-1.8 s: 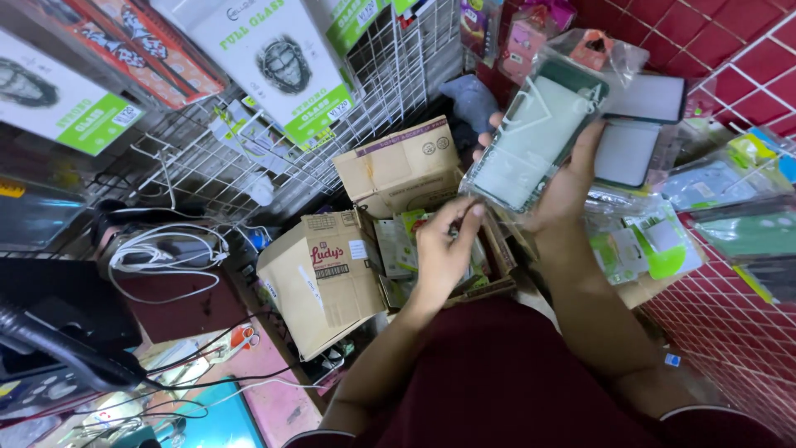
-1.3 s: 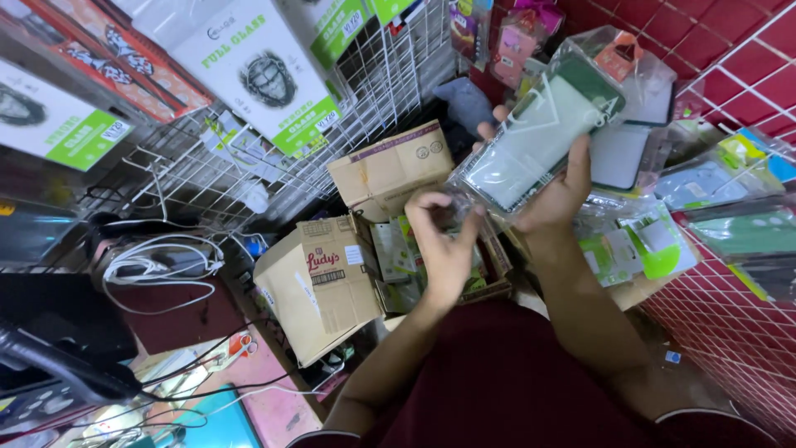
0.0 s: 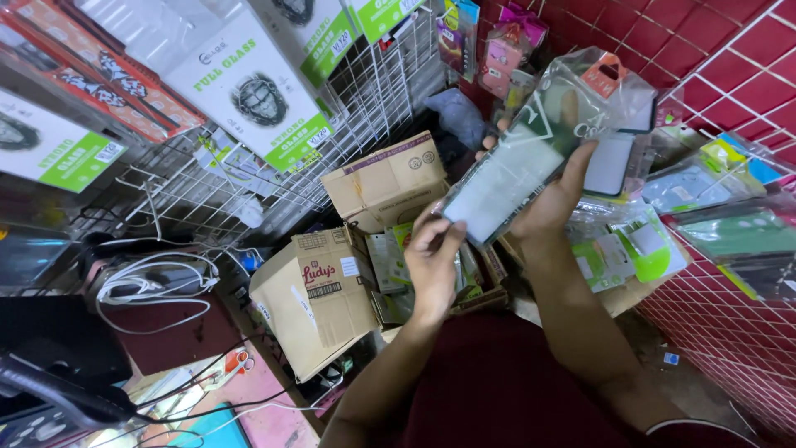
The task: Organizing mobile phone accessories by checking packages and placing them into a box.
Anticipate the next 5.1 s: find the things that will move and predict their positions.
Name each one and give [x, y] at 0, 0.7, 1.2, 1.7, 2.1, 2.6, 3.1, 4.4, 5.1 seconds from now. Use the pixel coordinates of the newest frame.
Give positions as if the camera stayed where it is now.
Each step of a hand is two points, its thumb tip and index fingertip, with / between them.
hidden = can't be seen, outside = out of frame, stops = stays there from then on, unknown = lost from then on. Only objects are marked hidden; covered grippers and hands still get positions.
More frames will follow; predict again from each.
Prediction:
dark green phone case: [512, 172] [414, 234] [498, 151] [523, 156] [569, 149] [585, 147] [582, 170] stops
clear plastic sleeve with orange tab: [555, 131] [559, 137] [542, 135] [540, 127] [582, 151] [594, 151] [589, 171] stops
clear sleeve with red header: hidden hidden hidden hidden hidden hidden hidden [419, 244] [427, 203]
left hand: [457, 228]/[455, 225] [366, 259]/[367, 252] [448, 188]/[439, 173] [465, 190]/[459, 176] [516, 138]/[516, 133] [550, 129]/[538, 109] [461, 148]/[458, 136] [426, 257]/[406, 240] [417, 215]/[394, 176]
right hand: [596, 147]/[532, 113] [592, 135]/[590, 91] [572, 154]/[517, 117] [548, 162]/[509, 131] [633, 164]/[645, 140] [636, 168]/[654, 153] [583, 168]/[594, 143] [447, 278]/[447, 266] [452, 212]/[428, 217]

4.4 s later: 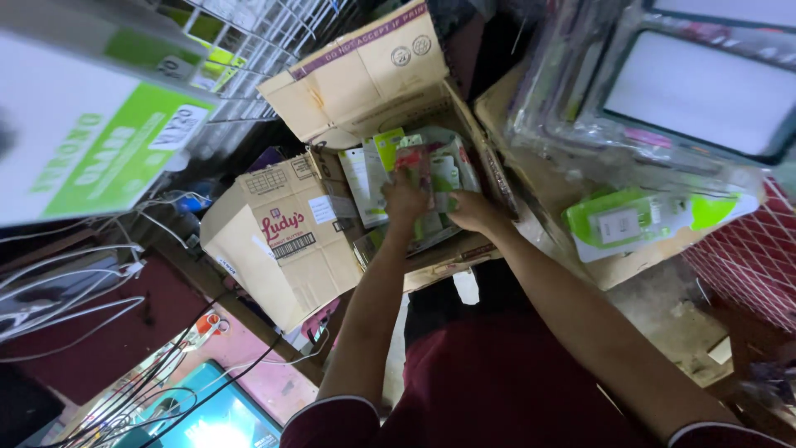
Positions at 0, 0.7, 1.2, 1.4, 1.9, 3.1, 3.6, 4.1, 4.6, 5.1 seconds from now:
lime green phone case: hidden [462, 204] [568, 229] [580, 206] [616, 161] [542, 245] [505, 241] [641, 210] [640, 167] [743, 63]
clear sleeve with red header: [414, 174] [455, 178] [581, 193] [596, 175] [661, 161] [791, 87] [716, 75] [694, 164] [707, 139] [790, 74]
left hand: [424, 191]/[397, 170] [448, 209]/[408, 151] [555, 327]/[557, 294] [545, 318]/[557, 304] [519, 315]/[521, 305] [468, 298]/[466, 265] [429, 298]/[434, 265] [532, 260]/[470, 227] [522, 193]/[518, 179] [664, 7]/outside
right hand: [451, 215]/[449, 199] [487, 177]/[449, 182] [647, 186]/[517, 146] [643, 161]/[529, 127] [729, 124]/[597, 89] outside/[710, 64] [730, 126]/[667, 75] [686, 249]/[588, 127] [733, 176]/[733, 106] outside

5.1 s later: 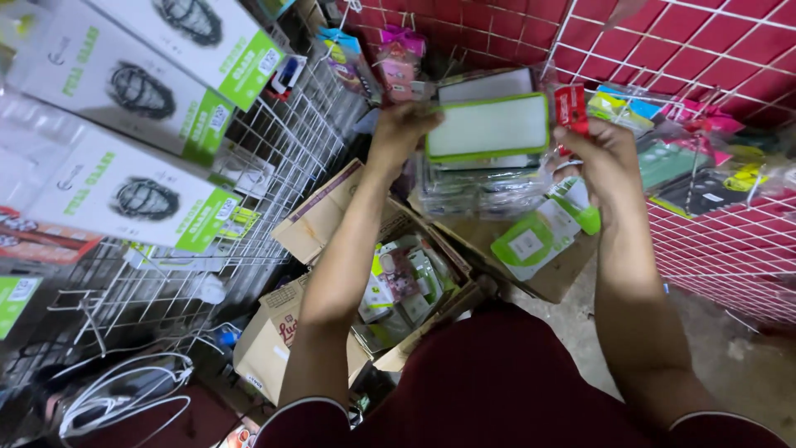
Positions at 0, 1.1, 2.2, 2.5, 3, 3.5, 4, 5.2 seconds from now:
lime green phone case: [488, 128] [488, 76] [469, 108] stops
clear sleeve with red header: [510, 126] [506, 72] hidden hidden [494, 96] stops
pink phone case: hidden hidden hidden hidden [378, 251] [362, 200] [400, 159] [399, 207]
clear sleeve with white header: hidden hidden [399, 266] [396, 263] [373, 244] [357, 191] [399, 152] [425, 104]
left hand: [440, 117]/[436, 113] [426, 71]/[411, 57] [414, 280]/[384, 270] [402, 276]/[376, 273] [354, 277]/[365, 262] [367, 266]/[345, 233] [387, 286]/[387, 270] [353, 266]/[353, 257]
right hand: [561, 130]/[556, 130] [546, 75]/[568, 34] [436, 308]/[443, 306] [425, 296]/[423, 283] [380, 252]/[373, 244] [383, 203]/[353, 198] [424, 135]/[365, 138] [458, 134]/[417, 95]

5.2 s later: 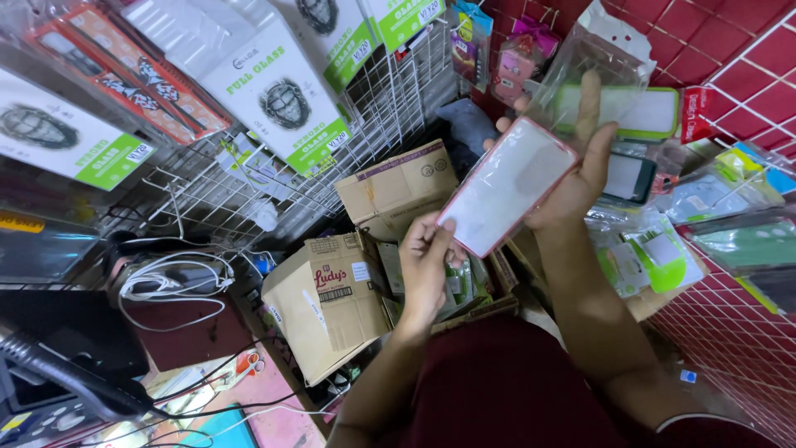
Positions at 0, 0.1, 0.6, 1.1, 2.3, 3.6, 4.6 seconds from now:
pink phone case: [507, 187] [505, 193] [457, 202] [522, 158] [604, 148] [596, 171] [596, 171]
clear sleeve with white header: [582, 93] [587, 95] [568, 117] [533, 138] [617, 150] [606, 174] [606, 174]
green and white data cable package: hidden hidden hidden hidden hidden [426, 248] [411, 241]
left hand: [447, 225]/[450, 217] [448, 231]/[452, 225] [404, 238]/[410, 227] [469, 197]/[453, 193] [549, 128]/[548, 128] [429, 242]/[424, 235] [408, 259]/[404, 254]
right hand: [622, 129]/[591, 79] [617, 127]/[595, 81] [601, 136]/[592, 85] [544, 161]/[505, 123] [663, 162]/[671, 166] [458, 276]/[456, 259] [449, 276]/[455, 272]

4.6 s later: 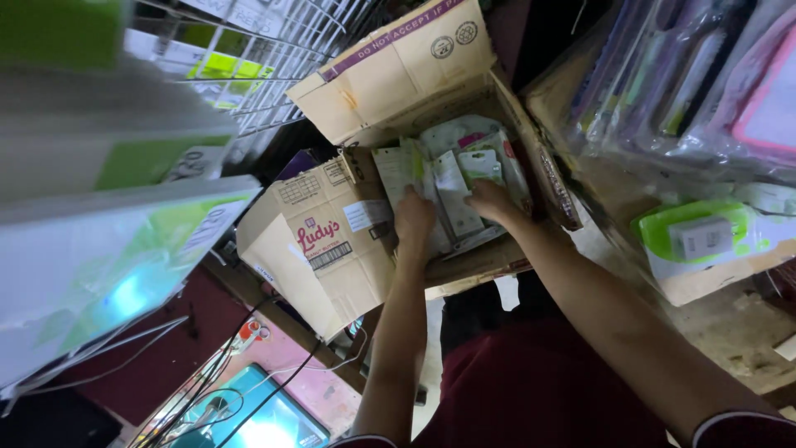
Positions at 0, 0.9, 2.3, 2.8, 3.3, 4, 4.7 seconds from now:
green and white data cable package: [417, 174] [514, 259] [656, 420] [655, 396] outside outside [709, 433]
left hand: [419, 203]/[411, 194] [457, 287]/[453, 255] [638, 251]/[649, 224] [616, 438]/[635, 434] outside [552, 338]/[549, 308] [619, 358]/[616, 321]
right hand: [467, 204]/[473, 195] [532, 213]/[511, 177] [672, 304]/[534, 290] [682, 175]/[548, 179] [661, 257]/[538, 237] [577, 365]/[638, 334] [701, 228]/[552, 236]

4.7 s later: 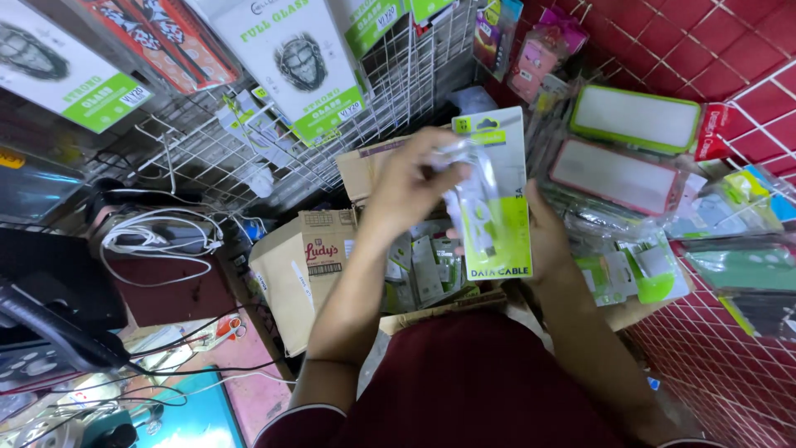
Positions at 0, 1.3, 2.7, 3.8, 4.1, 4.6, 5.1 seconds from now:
green and white data cable package: [493, 194] [681, 151] [686, 145] [615, 144] stops
white and green 3A cable package: hidden hidden hidden hidden hidden [424, 250] [422, 209]
left hand: [464, 166]/[461, 143] [673, 83]/[677, 87] [679, 85]/[663, 85] [541, 90]/[547, 80] [419, 184]/[422, 177] [405, 244]/[392, 228] [410, 236]/[406, 227]
right hand: [534, 180]/[469, 187] [690, 222]/[695, 187] [667, 206]/[716, 182] [584, 190]/[621, 144] [453, 245]/[454, 218] [448, 265]/[444, 247] [441, 207]/[432, 213]

